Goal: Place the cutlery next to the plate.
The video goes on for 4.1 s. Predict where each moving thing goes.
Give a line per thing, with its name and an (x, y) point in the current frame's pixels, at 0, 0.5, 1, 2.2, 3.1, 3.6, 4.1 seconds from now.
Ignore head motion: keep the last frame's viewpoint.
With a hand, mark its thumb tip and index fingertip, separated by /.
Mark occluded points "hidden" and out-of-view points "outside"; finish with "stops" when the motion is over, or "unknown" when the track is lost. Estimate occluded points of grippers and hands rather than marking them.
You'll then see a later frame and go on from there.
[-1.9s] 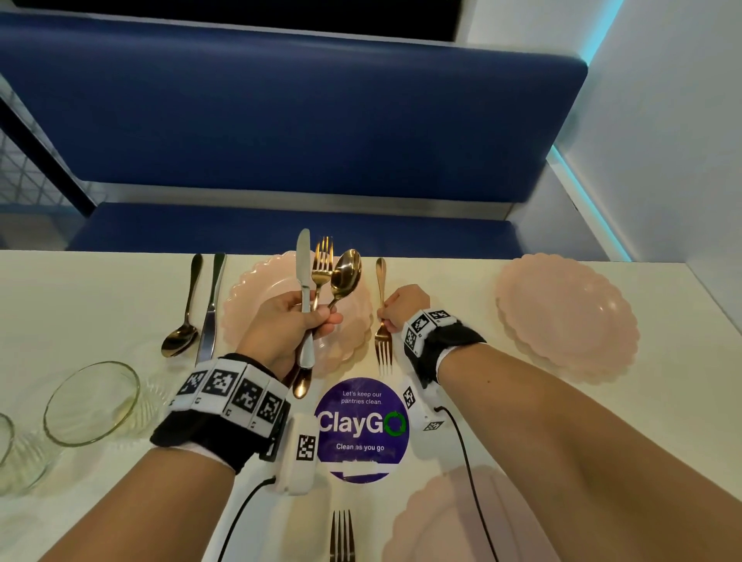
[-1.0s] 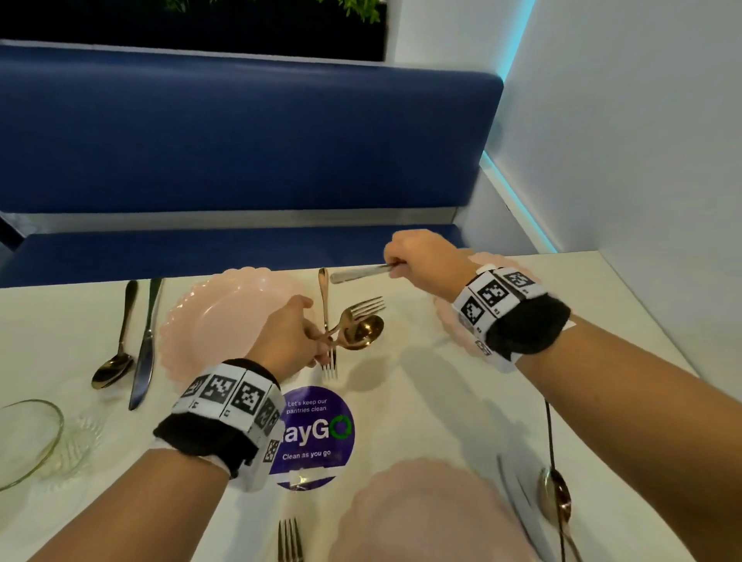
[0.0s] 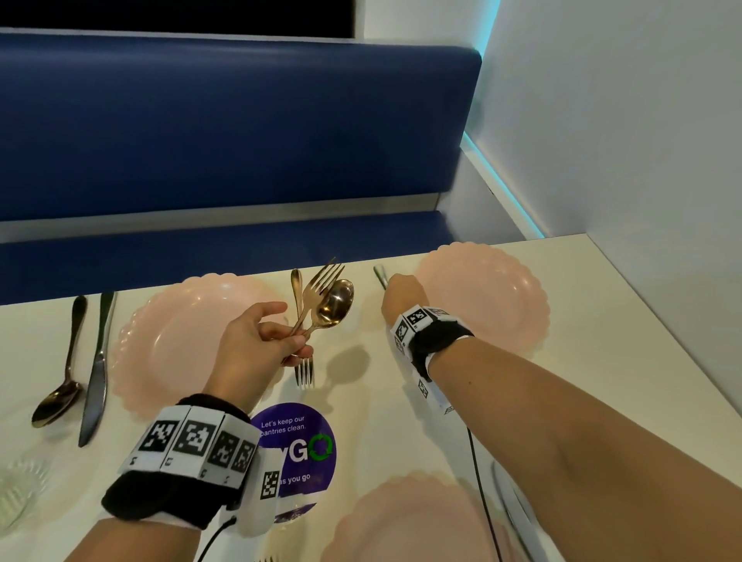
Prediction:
gold spoon: (314, 324) (305, 323) (304, 333) (369, 310) (376, 310) stops
gold fork: (303, 315) (295, 315) (300, 322) (249, 289) (288, 325) (422, 365) hidden
left hand: (301, 337)/(290, 304) (295, 335)/(280, 304) (303, 334)/(275, 297) (251, 297)/(250, 284) (274, 331)/(259, 302) (415, 365)/(426, 291) unknown
right hand: (394, 292)/(393, 287) (392, 285)/(392, 275) (313, 321)/(309, 320) (362, 313)/(372, 316) (364, 249)/(367, 251) (409, 366)/(411, 366) unknown

